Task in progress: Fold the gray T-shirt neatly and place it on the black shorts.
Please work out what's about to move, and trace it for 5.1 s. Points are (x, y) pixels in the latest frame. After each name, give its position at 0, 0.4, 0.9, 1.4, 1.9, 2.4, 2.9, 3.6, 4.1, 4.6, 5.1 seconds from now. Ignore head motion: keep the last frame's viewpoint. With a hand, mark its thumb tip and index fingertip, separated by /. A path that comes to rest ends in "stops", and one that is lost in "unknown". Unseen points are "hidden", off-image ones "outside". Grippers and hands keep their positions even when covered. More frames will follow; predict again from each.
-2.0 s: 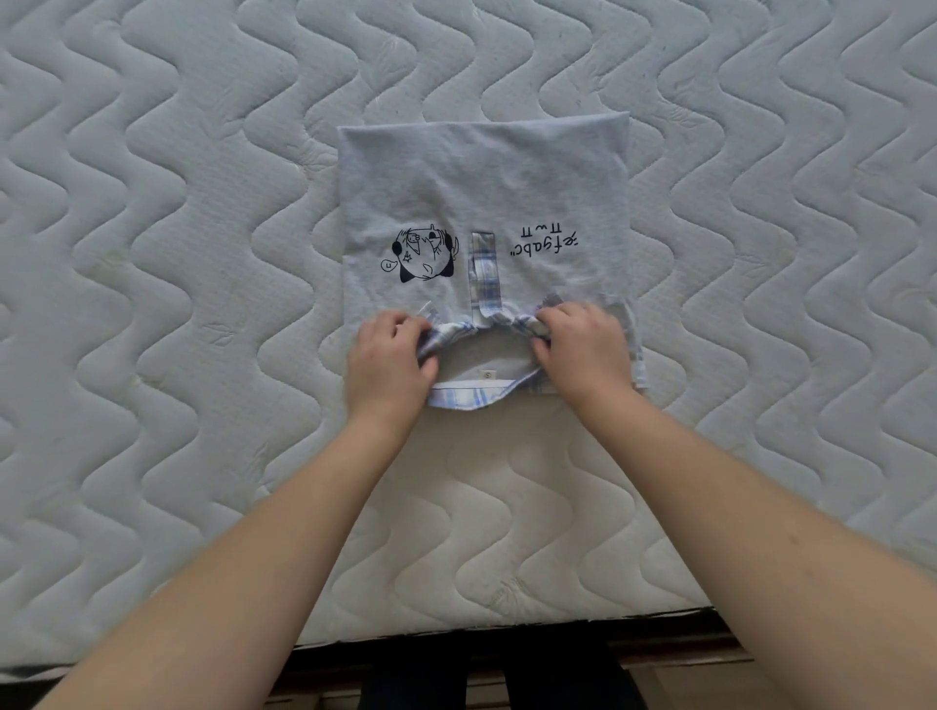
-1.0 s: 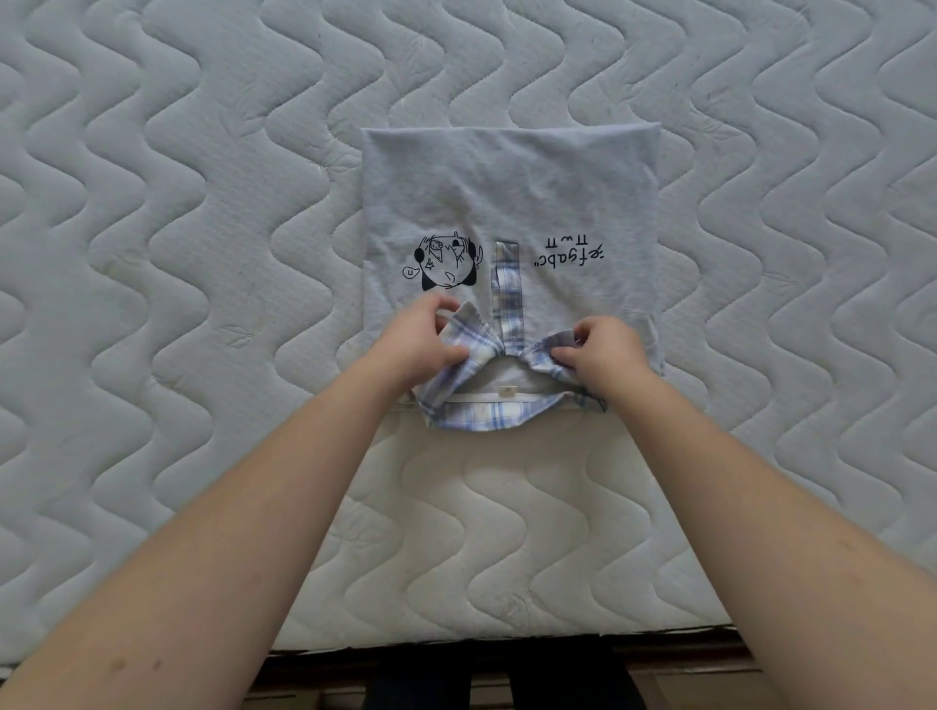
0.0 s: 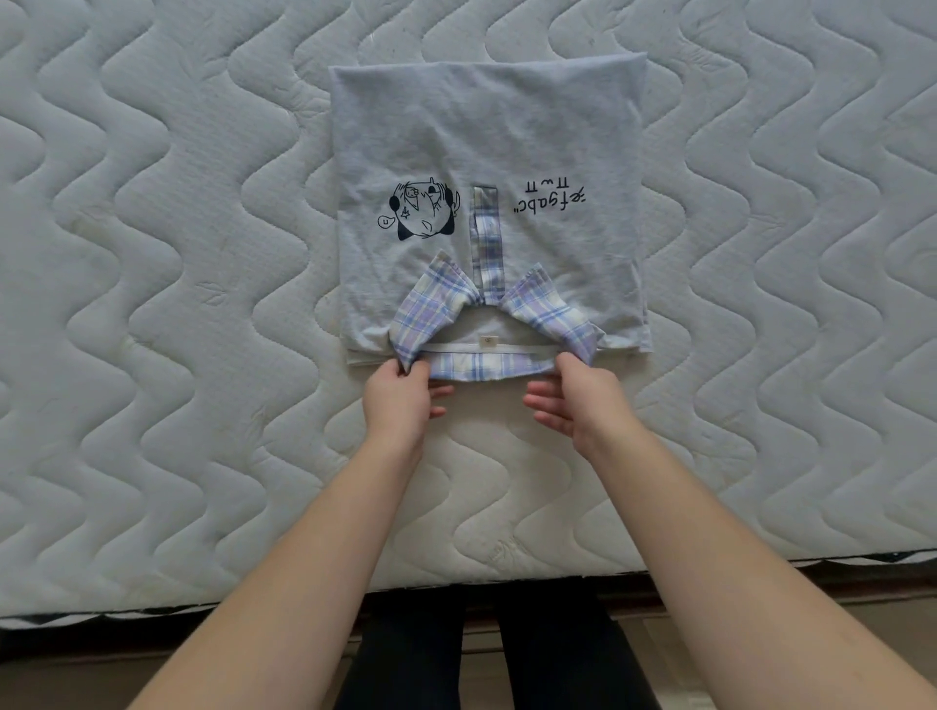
left hand: (421, 363)/(426, 364) (425, 368)/(432, 373) (423, 370)/(424, 373) (428, 380)/(422, 388) (360, 318)/(341, 321) (361, 330)/(344, 331) (411, 371)/(423, 349) (437, 273)/(440, 269) (471, 340)/(450, 331) (428, 319)/(412, 325) (455, 287)/(455, 267)
right hand: (556, 368)/(540, 376) (561, 370)/(555, 363) (589, 337)/(576, 369) (595, 337)/(590, 374) (623, 313)/(634, 325) (627, 315)/(644, 313) (564, 339)/(566, 316) (535, 268)/(542, 267) (545, 293)/(539, 269) (560, 344)/(577, 342) (534, 291)/(542, 270)

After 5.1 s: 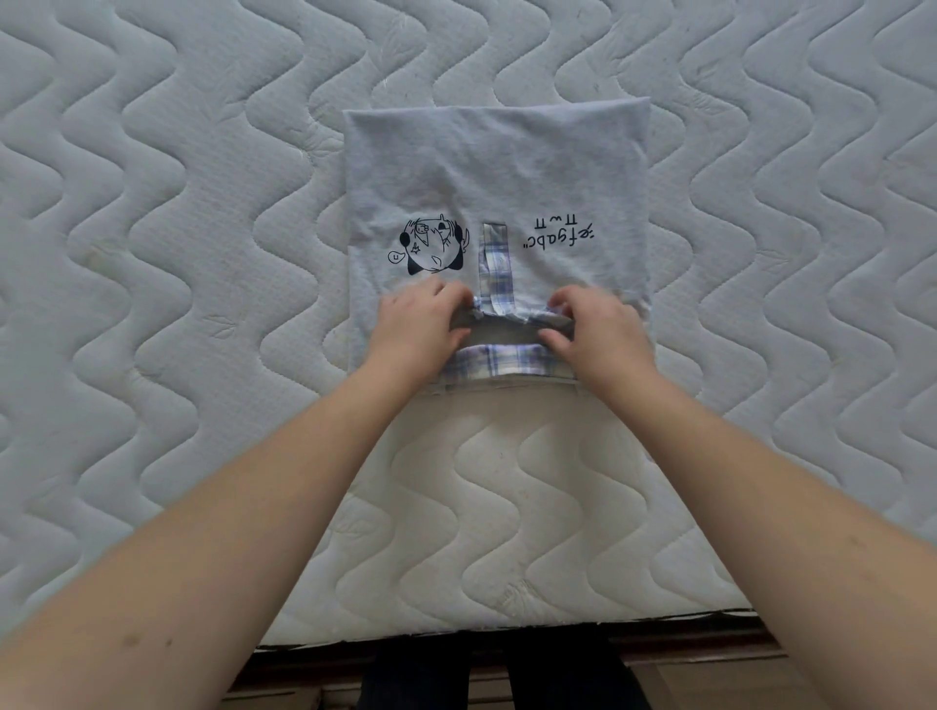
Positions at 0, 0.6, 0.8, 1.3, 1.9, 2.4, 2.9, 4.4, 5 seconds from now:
gray T-shirt with plaid collar: (499, 242) (499, 241) (498, 243) (498, 244) (499, 245) (506, 276) (473, 336) (446, 341) (439, 341)
left hand: (465, 321)/(465, 300) (455, 382)/(440, 366) (434, 371)/(427, 365) (422, 338)/(405, 326) (386, 349)/(365, 353) (373, 351)/(365, 347) (318, 281)/(301, 262) (384, 404)/(382, 387) (340, 432)/(315, 416)
right hand: (543, 325)/(551, 304) (565, 381)/(585, 328) (584, 369)/(604, 329) (595, 342)/(609, 341) (623, 328)/(649, 349) (609, 402)/(625, 417) (429, 515)/(436, 533) (362, 295)/(372, 305) (339, 268)/(352, 207)

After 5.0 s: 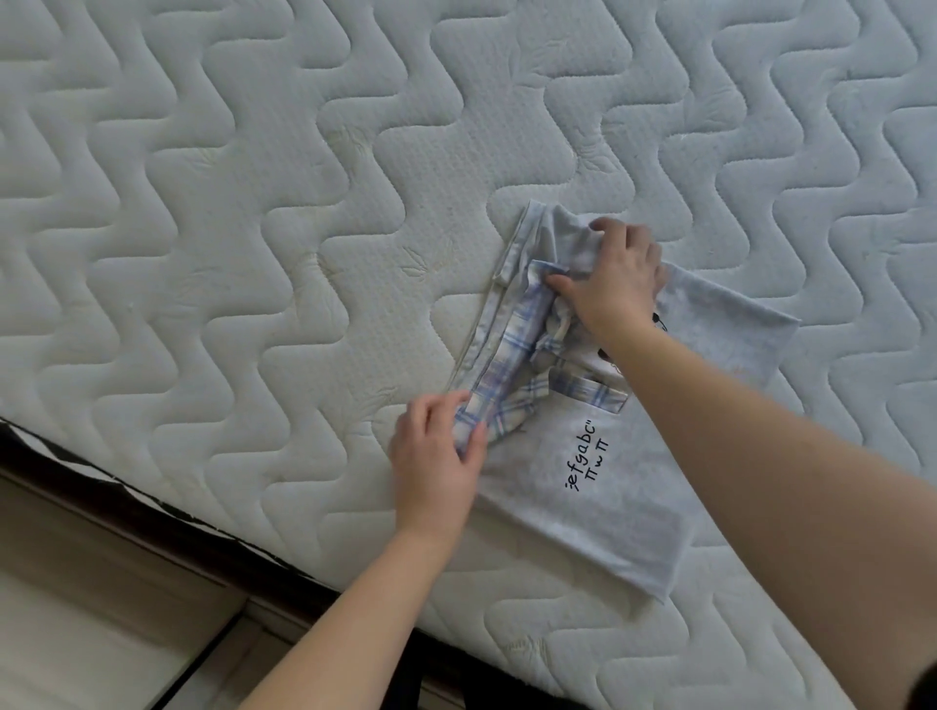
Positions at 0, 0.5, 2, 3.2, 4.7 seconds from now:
gray T-shirt with plaid collar: (611, 398) (603, 395) outside hidden hidden
left hand: (476, 424)/(461, 397) (457, 444)/(453, 454) outside/(401, 503) unknown
right hand: (548, 276)/(591, 229) (543, 278)/(580, 246) unknown

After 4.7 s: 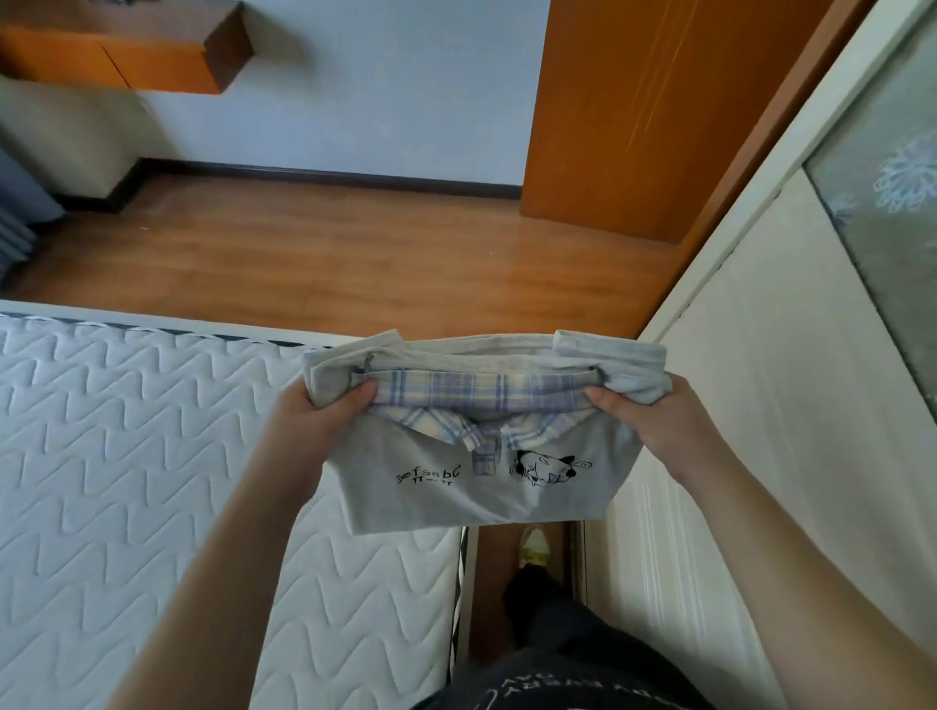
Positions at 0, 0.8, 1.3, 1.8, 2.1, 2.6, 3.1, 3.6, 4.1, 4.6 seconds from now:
gray T-shirt with plaid collar: (486, 444) (420, 254) (424, 180) (462, 79) (458, 52) (377, 52) (260, 15) outside (38, 16) outside
left hand: (377, 386)/(372, 371) (334, 242)/(325, 243) (348, 169)/(345, 172) (419, 70)/(405, 83) (407, 44)/(398, 58) (313, 52)/(305, 60) (195, 5)/(187, 19) outside/(106, 1) outside outside
right hand: (590, 390)/(592, 369) (467, 201)/(465, 202) (463, 136)/(462, 137) (489, 51)/(486, 51) (486, 28)/(484, 24) (391, 6)/(382, 12) outside outside outside outside

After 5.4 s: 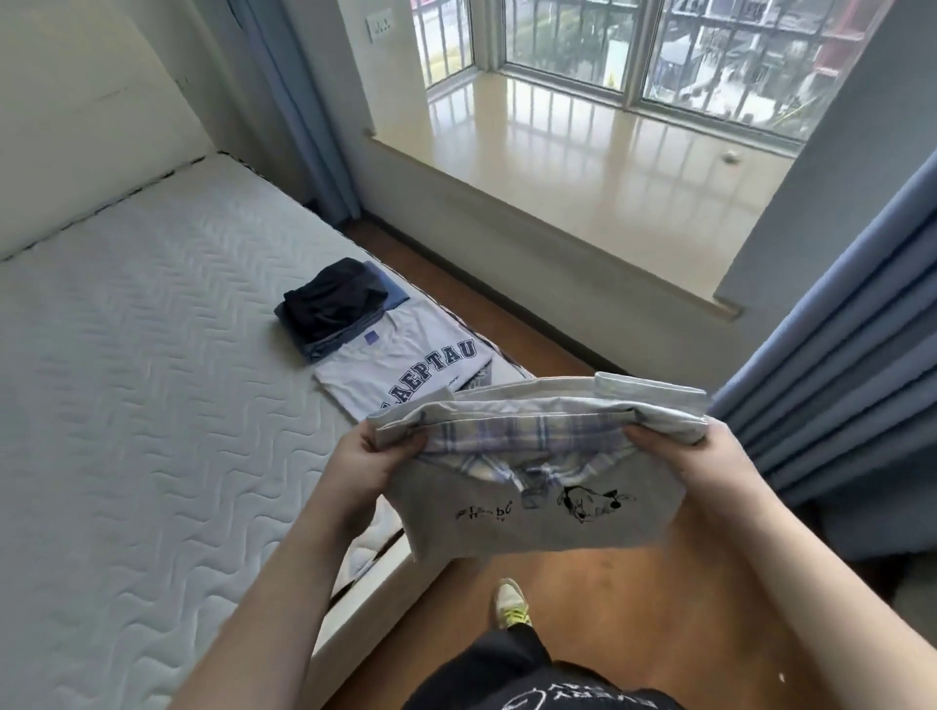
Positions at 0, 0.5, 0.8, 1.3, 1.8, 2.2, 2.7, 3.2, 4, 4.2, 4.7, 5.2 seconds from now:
gray T-shirt with plaid collar: (536, 474) (482, 363) (474, 324) (441, 323) (409, 336) (405, 341) (399, 344) (403, 361) stops
left hand: (425, 437)/(427, 415) (387, 356)/(381, 344) (390, 344)/(387, 322) (373, 362)/(365, 337) (352, 369)/(347, 353) (349, 370)/(343, 357) (336, 352)/(326, 350) (336, 364)/(327, 364) (381, 414)/(376, 425) (388, 425)/(384, 436) (377, 397)/(369, 395) (391, 329)/(384, 326)
right hand: (629, 432)/(629, 411) (539, 322)/(544, 311) (517, 285)/(520, 276) (472, 286)/(474, 278) (450, 312)/(454, 305) (428, 307)/(427, 304) (408, 301)/(412, 299) (399, 308)/(401, 304) (440, 343)/(461, 343) (455, 355)/(471, 352) (438, 335)/(442, 334) (404, 325)/(402, 325)

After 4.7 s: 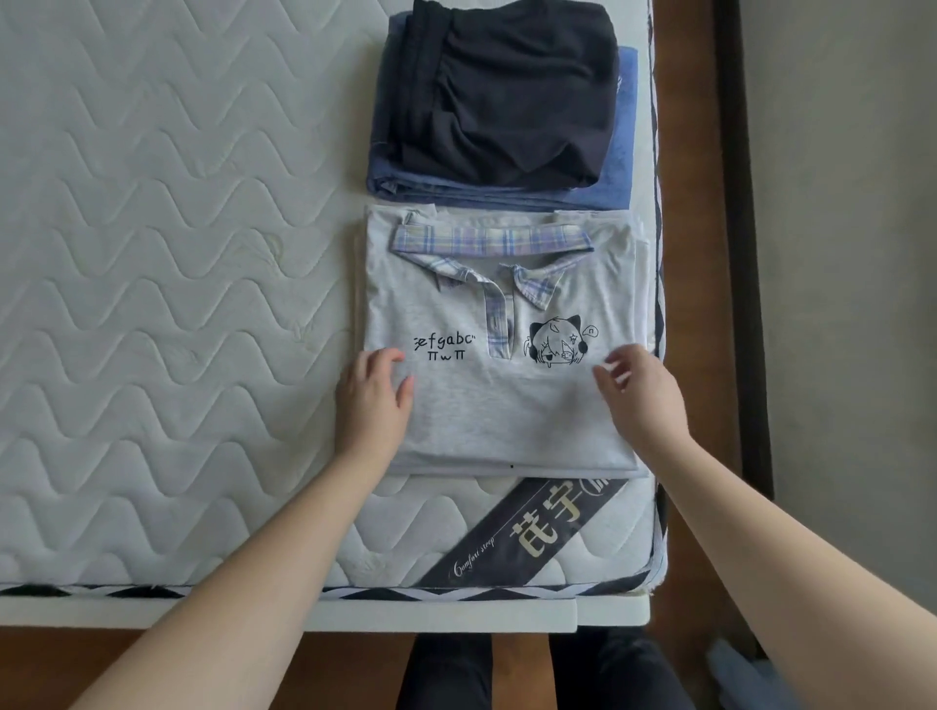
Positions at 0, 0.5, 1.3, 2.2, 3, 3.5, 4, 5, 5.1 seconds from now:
left hand: (405, 382)/(397, 364) (537, 266)/(533, 243) (517, 274)/(531, 267) (417, 255)/(404, 253) (440, 253)/(442, 259) (442, 256)/(441, 235) (477, 290)/(478, 279) (486, 288)/(460, 234) (472, 288)/(440, 236)
right hand: (598, 365)/(608, 362) (567, 271)/(565, 264) (599, 259)/(576, 270) (507, 276)/(507, 265) (492, 286)/(477, 263) (499, 328)/(489, 291) (529, 287)/(527, 261) (510, 285)/(523, 242) (526, 285)/(542, 243)

